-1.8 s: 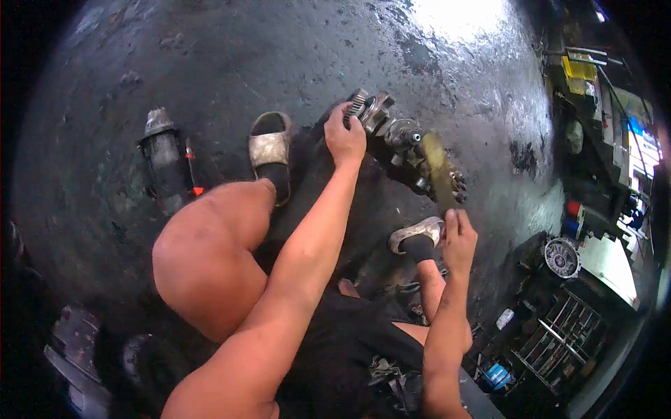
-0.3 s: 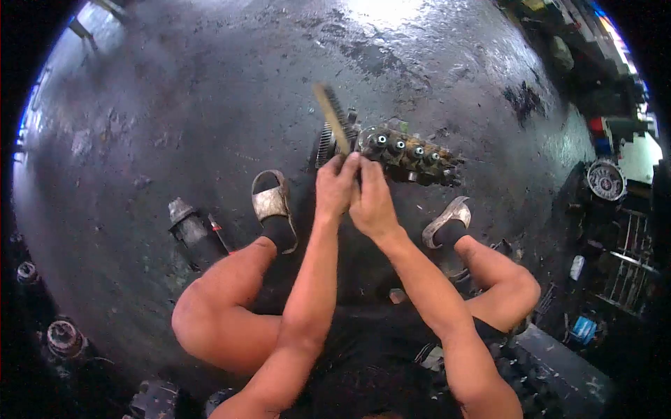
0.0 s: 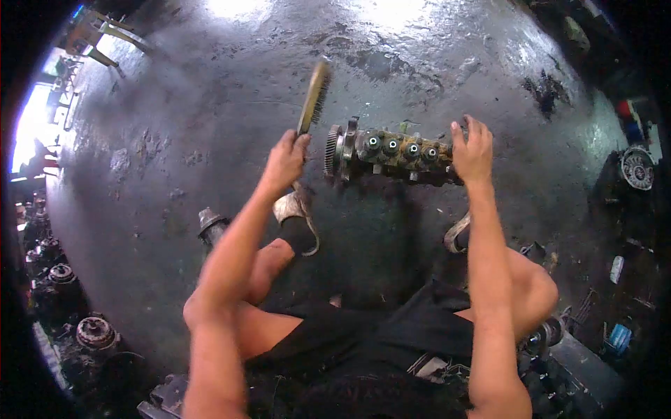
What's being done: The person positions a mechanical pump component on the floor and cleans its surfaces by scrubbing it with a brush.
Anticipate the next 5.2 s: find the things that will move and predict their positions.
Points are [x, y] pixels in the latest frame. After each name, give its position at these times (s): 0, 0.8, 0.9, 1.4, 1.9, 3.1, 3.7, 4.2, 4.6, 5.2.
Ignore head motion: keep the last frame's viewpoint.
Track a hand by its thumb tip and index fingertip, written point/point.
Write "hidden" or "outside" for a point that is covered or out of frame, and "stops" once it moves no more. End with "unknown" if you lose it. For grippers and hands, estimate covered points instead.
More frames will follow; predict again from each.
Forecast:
wooden-handled wire brush: [312, 100] [328, 119] [345, 145] [360, 141] [345, 151] [375, 102] [348, 113] [353, 151] [362, 133] [383, 96]
metal injection pump with gear: [396, 155] [397, 143] [397, 142] [398, 145] [387, 141] [390, 144] [385, 142] stops
left hand: [303, 137]/[300, 144] [311, 147]/[308, 139] [317, 162]/[315, 150] [327, 165]/[324, 153] [320, 178]/[320, 151] [338, 128]/[344, 107] [319, 144]/[322, 127] [330, 173]/[333, 176] [339, 154]/[340, 161] [357, 111]/[355, 114]
right hand: [446, 126]/[461, 117] [436, 130]/[447, 123] stops

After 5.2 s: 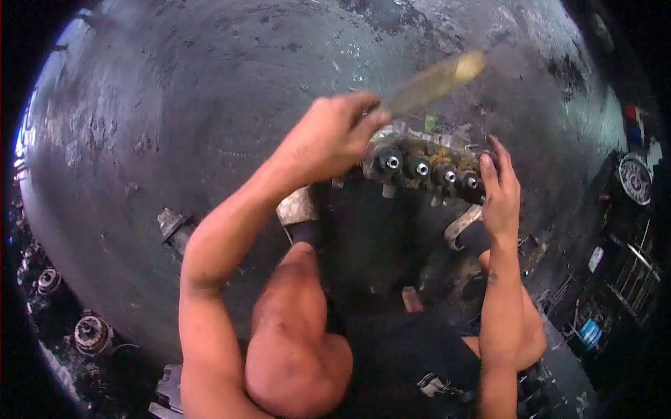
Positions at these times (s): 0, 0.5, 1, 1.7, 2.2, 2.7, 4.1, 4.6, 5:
wooden-handled wire brush: [425, 89] [497, 30] [501, 123] [432, 120] [453, 121] [420, 163] [429, 126] [415, 121] [419, 123]
metal injection pump with gear: [414, 160] [347, 131] [347, 131] [386, 153] [390, 153] [385, 180] [395, 159] [394, 159] [390, 161]
left hand: [376, 113]/[368, 109] [461, 109]/[453, 73] [399, 156]/[380, 86] [382, 189]/[372, 119] [382, 188]/[365, 125] [379, 195]/[355, 136] [382, 186]/[368, 127] stops
right hand: [486, 153]/[492, 137] [493, 154]/[490, 135] [526, 190]/[520, 195] [475, 190]/[478, 161] [486, 199]/[490, 160] [451, 238]/[463, 197] [454, 201]/[460, 163] [443, 196]/[450, 155] [440, 200]/[449, 159]

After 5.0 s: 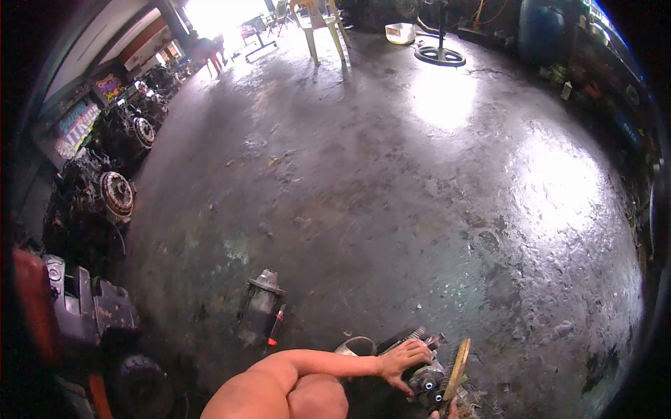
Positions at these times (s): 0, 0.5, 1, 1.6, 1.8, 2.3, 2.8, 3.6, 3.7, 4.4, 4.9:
wooden-handled wire brush: [456, 373] [456, 372] outside [462, 393] [476, 393] [476, 412] [472, 412] outside outside outside hidden
metal injection pump with gear: [428, 381] [430, 381] [440, 387] [433, 381] [434, 383] [433, 383] [434, 383] [435, 384] [436, 384] [437, 384] [442, 397]
right hand: [434, 412]/[455, 398] [435, 410]/[454, 398] outside outside/[466, 417] outside/[479, 410] outside outside outside outside outside unknown

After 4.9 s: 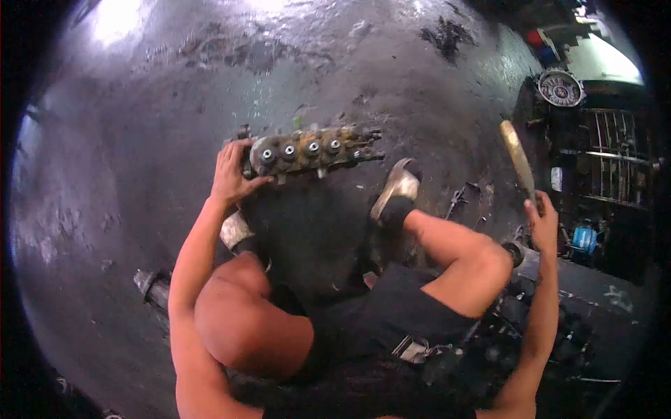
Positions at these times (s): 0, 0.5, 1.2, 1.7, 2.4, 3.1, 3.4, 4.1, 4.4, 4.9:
wooden-handled wire brush: [520, 162] [422, 166] [366, 112] [378, 100] [359, 108] [381, 102] [373, 105] [371, 103] [366, 139] [370, 120]
metal injection pump with gear: [300, 151] [328, 146] [320, 147] [320, 148] [318, 146] [324, 143] [324, 143] [323, 117] stops
left hand: [269, 176]/[250, 140] [288, 143]/[281, 122] [273, 125]/[277, 120] [273, 127]/[275, 122] [272, 127]/[274, 122] [273, 123]/[274, 118] [274, 123]/[276, 118] [280, 92]/[282, 91] [279, 86]/[281, 86] [278, 94]/[281, 93]
right hand: [522, 200]/[528, 188] [439, 199]/[439, 179] [383, 127]/[371, 113] [400, 132]/[394, 115] [375, 142]/[375, 118] [399, 121]/[391, 110] [391, 127]/[388, 115] [374, 136]/[364, 147] [375, 160]/[363, 170] [375, 146]/[363, 162]

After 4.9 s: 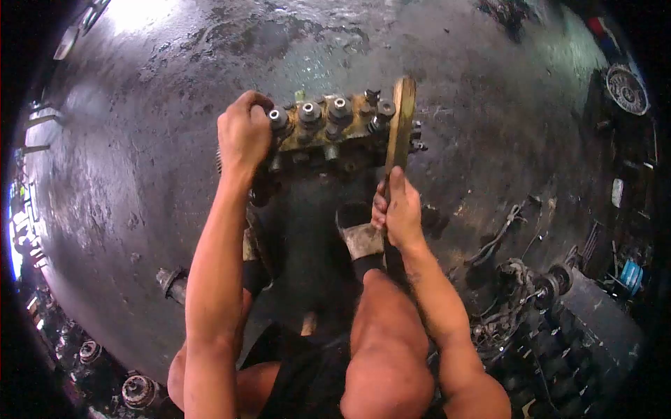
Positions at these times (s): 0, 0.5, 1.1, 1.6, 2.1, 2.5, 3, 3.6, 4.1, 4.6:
wooden-handled wire brush: [401, 128] [442, 109] [471, 160] [384, 142] [388, 150] [409, 175] [371, 149] [433, 93] [449, 144] [414, 191]
metal injection pump with gear: [325, 129] [328, 133] [325, 173] [328, 176] [318, 179] [317, 181] [312, 176] [308, 169] [312, 171] [322, 170]
left hand: [255, 104]/[265, 98] [255, 112]/[266, 104] [246, 173]/[257, 159] [245, 179]/[254, 163] [244, 175]/[251, 161] [250, 194]/[258, 178] [253, 197]/[257, 181] [251, 195]/[251, 178] [251, 193]/[258, 179] [244, 176]/[258, 163]
right hand: [404, 169]/[387, 189] [438, 145]/[412, 162] [490, 202]/[485, 194] [419, 201]/[413, 163] [417, 191]/[410, 151] [458, 208]/[446, 171] [440, 170]/[410, 144] [496, 130]/[454, 94] [482, 206]/[477, 166] [440, 246]/[440, 218]

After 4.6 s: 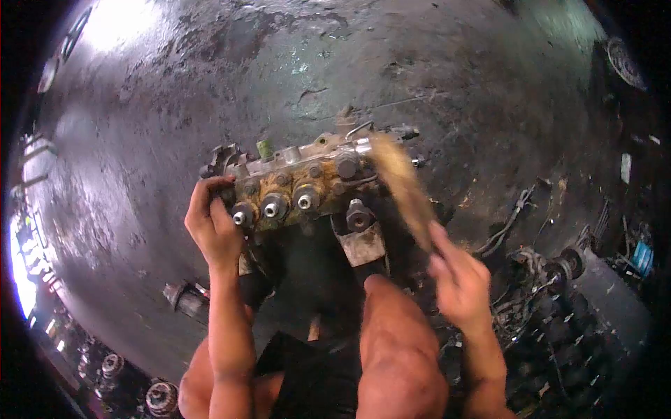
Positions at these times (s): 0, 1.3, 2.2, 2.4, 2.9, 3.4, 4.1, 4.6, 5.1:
wooden-handled wire brush: [406, 193] [423, 94] [460, 107] [403, 122] [417, 108] [438, 100] [423, 125] [405, 109] [433, 111]
metal injection pump with gear: [299, 178] [308, 157] [311, 188] stops
left hand: [214, 197]/[227, 181] [211, 169]/[226, 156] [229, 226]/[236, 212] [231, 229]/[237, 215] [234, 231]/[239, 215] [230, 230]/[235, 212] [228, 227]/[236, 209] [230, 226]/[236, 209] [223, 219]/[230, 200]
right hand: [439, 255]/[439, 224] [432, 136]/[434, 115] [488, 156]/[478, 124] [436, 159]/[427, 139] [440, 143]/[435, 118] [452, 138]/[451, 112] [440, 159]/[439, 138] [425, 145]/[425, 122] [446, 156]/[445, 126]

